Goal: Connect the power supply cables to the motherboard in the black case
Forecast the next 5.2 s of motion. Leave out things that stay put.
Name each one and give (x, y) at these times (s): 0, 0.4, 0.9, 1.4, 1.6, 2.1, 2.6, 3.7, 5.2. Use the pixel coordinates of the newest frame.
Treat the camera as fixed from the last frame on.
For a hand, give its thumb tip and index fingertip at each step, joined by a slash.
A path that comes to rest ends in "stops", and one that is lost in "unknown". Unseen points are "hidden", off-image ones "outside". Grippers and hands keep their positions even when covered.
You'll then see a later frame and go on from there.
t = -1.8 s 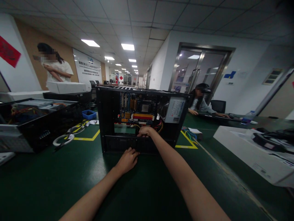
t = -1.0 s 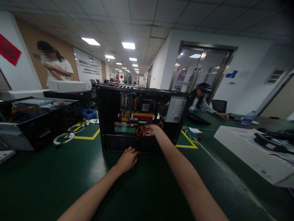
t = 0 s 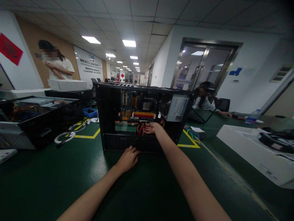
multicolored power supply cable bundle: (143, 128) (142, 127) (143, 127) (142, 127) (142, 127) (142, 127) (142, 127) (145, 130) (152, 131)
right hand: (146, 125)/(146, 124) (146, 124)/(146, 124) (146, 124)/(146, 124) (146, 124)/(146, 124) (145, 124)/(146, 124) (146, 124)/(146, 124) (146, 123)/(146, 124) (141, 129)/(143, 131) (143, 170)/(139, 170)

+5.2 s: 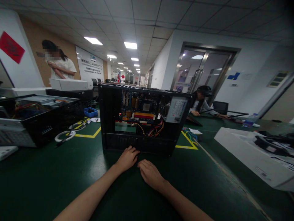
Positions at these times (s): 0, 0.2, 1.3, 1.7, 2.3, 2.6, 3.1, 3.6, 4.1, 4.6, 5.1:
multicolored power supply cable bundle: (152, 132) (152, 132) (148, 130) (147, 132) (146, 132) (143, 131) (144, 130) (143, 129) stops
right hand: (142, 170)/(138, 170) (142, 169)/(138, 170) (140, 135)/(140, 135) (138, 138)/(138, 139) (139, 138)/(139, 137) (138, 135)/(142, 134) (145, 127)/(145, 128) (145, 126)/(146, 126) stops

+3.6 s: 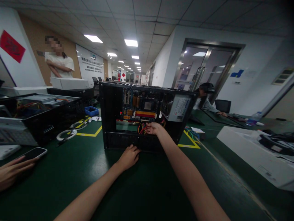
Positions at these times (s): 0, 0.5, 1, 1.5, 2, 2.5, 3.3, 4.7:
multicolored power supply cable bundle: (144, 128) (143, 127) (143, 127) (143, 127) (143, 126) (143, 126) (143, 126) (154, 130)
right hand: (146, 124)/(147, 125) (147, 125)/(147, 124) (147, 124)/(147, 124) (147, 124)/(147, 124) (147, 123)/(147, 123) (147, 123)/(146, 123) (147, 123)/(147, 123) (149, 176)/(145, 177)

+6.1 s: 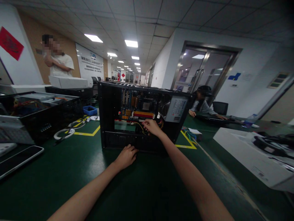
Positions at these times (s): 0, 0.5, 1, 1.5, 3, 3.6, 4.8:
multicolored power supply cable bundle: (152, 130) (151, 129) (150, 130) (147, 130) (142, 128) stops
right hand: (144, 124)/(142, 125) (137, 135)/(136, 134) (138, 138)/(138, 140) (140, 138)/(139, 139) (146, 125)/(145, 123) stops

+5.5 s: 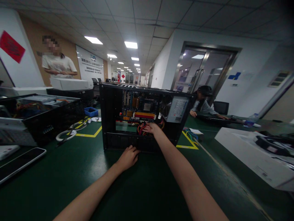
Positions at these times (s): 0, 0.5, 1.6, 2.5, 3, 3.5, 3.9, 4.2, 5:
multicolored power supply cable bundle: (143, 128) (143, 128) (153, 130) (153, 130) (153, 130) (153, 130) (152, 129) (151, 130) (147, 129)
right hand: (146, 124)/(145, 123) (146, 124)/(145, 123) (145, 157)/(143, 158) (143, 168)/(139, 169) (145, 152)/(141, 150) (142, 132)/(142, 134) (139, 137)/(140, 137) stops

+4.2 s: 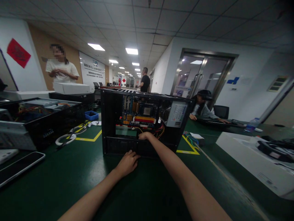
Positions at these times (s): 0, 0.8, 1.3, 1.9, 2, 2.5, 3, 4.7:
multicolored power supply cable bundle: (151, 134) (147, 134) (144, 135) (143, 133) stops
right hand: (140, 142)/(139, 144) (139, 141)/(140, 142) (144, 131)/(144, 133) (147, 131)/(147, 130) (146, 131)/(147, 130) stops

